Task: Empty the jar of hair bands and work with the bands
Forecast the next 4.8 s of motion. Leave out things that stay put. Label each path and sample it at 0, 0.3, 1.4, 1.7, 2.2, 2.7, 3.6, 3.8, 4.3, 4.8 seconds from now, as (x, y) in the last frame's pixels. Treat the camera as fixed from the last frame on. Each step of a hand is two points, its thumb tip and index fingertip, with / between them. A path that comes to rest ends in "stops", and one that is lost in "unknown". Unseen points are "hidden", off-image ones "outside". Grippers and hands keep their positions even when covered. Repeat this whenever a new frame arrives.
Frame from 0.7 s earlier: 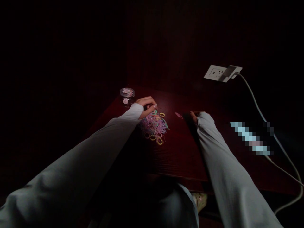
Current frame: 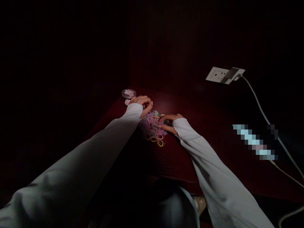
left hand: (151, 103)/(149, 108) (152, 104)/(150, 109) (153, 106)/(150, 111) (153, 106)/(150, 111) (153, 107)/(151, 112) (163, 115)/(160, 118) (160, 119)/(157, 121) (160, 117)/(156, 121) (159, 115)/(156, 120) (157, 112)/(152, 117)
right hand: (155, 125)/(159, 123) (155, 125)/(155, 121) (159, 126)/(157, 119) (162, 129)/(161, 124) (160, 134)/(160, 131) (161, 127)/(160, 127) (162, 121)/(162, 120) (161, 121)/(161, 120) (160, 122)/(160, 122) (158, 128)/(160, 121)

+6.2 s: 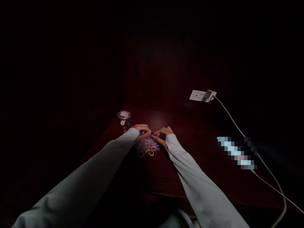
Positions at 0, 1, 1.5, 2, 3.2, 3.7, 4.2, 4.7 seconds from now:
small pink hair band: (152, 134) (156, 134) (172, 131) (171, 132) (170, 133) hidden hidden hidden
left hand: (150, 132)/(147, 137) (149, 130)/(146, 135) (148, 129)/(144, 133) (147, 129)/(143, 133) (148, 129)/(144, 134) (146, 127)/(142, 132) (143, 122)/(138, 129) (143, 121)/(138, 127)
right hand: (152, 136)/(153, 134) (157, 131)/(158, 133) (172, 129)/(173, 133) (173, 132)/(172, 132) (173, 131)/(172, 133) (166, 134)/(166, 130) (166, 130)/(166, 128) (147, 143)/(147, 138)

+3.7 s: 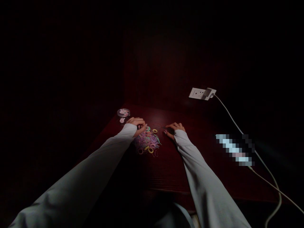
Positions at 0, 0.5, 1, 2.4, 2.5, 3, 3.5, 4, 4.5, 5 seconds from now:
left hand: (146, 125)/(142, 129) (143, 120)/(138, 126) (142, 118)/(137, 125) (146, 122)/(140, 128) (147, 122)/(141, 129) (147, 124)/(141, 130) (148, 125)/(146, 131) (148, 126)/(146, 130) (148, 124)/(145, 130) (149, 124)/(148, 130)
right hand: (165, 131)/(165, 128) (166, 128)/(165, 126) (146, 141)/(146, 136) (149, 141)/(149, 139) (149, 142)/(149, 138) (151, 141)/(150, 140) (151, 132)/(151, 132) (151, 135)/(150, 133) (152, 130)/(149, 131) (148, 131)/(147, 132)

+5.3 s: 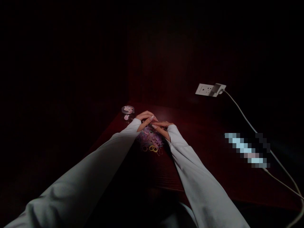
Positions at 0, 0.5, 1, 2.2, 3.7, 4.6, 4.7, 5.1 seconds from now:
left hand: (154, 117)/(156, 122) (155, 120)/(158, 123) (157, 124)/(152, 127) (155, 122)/(151, 126) (153, 124)/(149, 128) (150, 121)/(146, 126) (151, 122)/(147, 126) (153, 122)/(150, 127)
right hand: (151, 125)/(150, 124) (150, 125)/(151, 127) (153, 127)/(156, 129) (156, 124)/(156, 127) (158, 125)/(158, 129) (159, 123)/(161, 127) (158, 123)/(159, 127) (157, 124)/(155, 124)

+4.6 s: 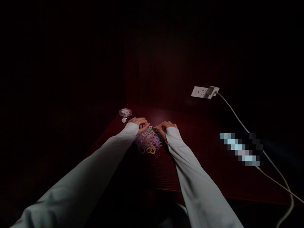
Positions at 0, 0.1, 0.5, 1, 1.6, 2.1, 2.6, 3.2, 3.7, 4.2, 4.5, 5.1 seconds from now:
small pink hair band: (153, 127) (155, 127) (152, 125) (159, 124) (172, 130) hidden hidden hidden hidden hidden hidden hidden
left hand: (148, 124)/(144, 128) (148, 124)/(144, 128) (150, 125)/(147, 129) (149, 124)/(148, 127) (145, 122)/(144, 125) (145, 121)/(143, 126) (147, 126)/(145, 127) (149, 132)/(149, 130) (147, 135)/(148, 132) (147, 128)/(147, 128) (148, 127)/(147, 129) (145, 120)/(145, 124)
right hand: (156, 125)/(158, 129) (156, 125)/(156, 129) (155, 126)/(153, 126) (162, 124)/(162, 126) (175, 128)/(176, 130) (171, 119)/(170, 121) (151, 134)/(151, 130) (154, 132)/(152, 129) (155, 129)/(152, 129) (153, 138)/(152, 133) (152, 141)/(150, 135) (151, 131)/(151, 130)

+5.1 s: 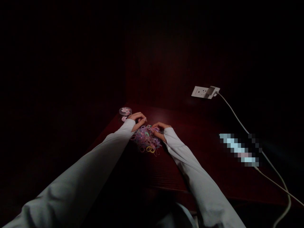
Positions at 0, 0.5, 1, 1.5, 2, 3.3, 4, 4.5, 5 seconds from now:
left hand: (145, 118)/(145, 123) (146, 119)/(145, 124) (146, 120)/(145, 124) (146, 120)/(145, 124) (146, 121)/(144, 125) (146, 121)/(144, 125) (146, 120)/(144, 123) (149, 125)/(140, 131) (147, 125)/(143, 129)
right hand: (150, 130)/(151, 129) (151, 129)/(149, 127) (147, 149)/(143, 131) (148, 138)/(145, 131) (151, 131)/(149, 129) (147, 135)/(146, 133) (148, 128)/(149, 126) (150, 126)/(151, 124) (151, 126)/(152, 124)

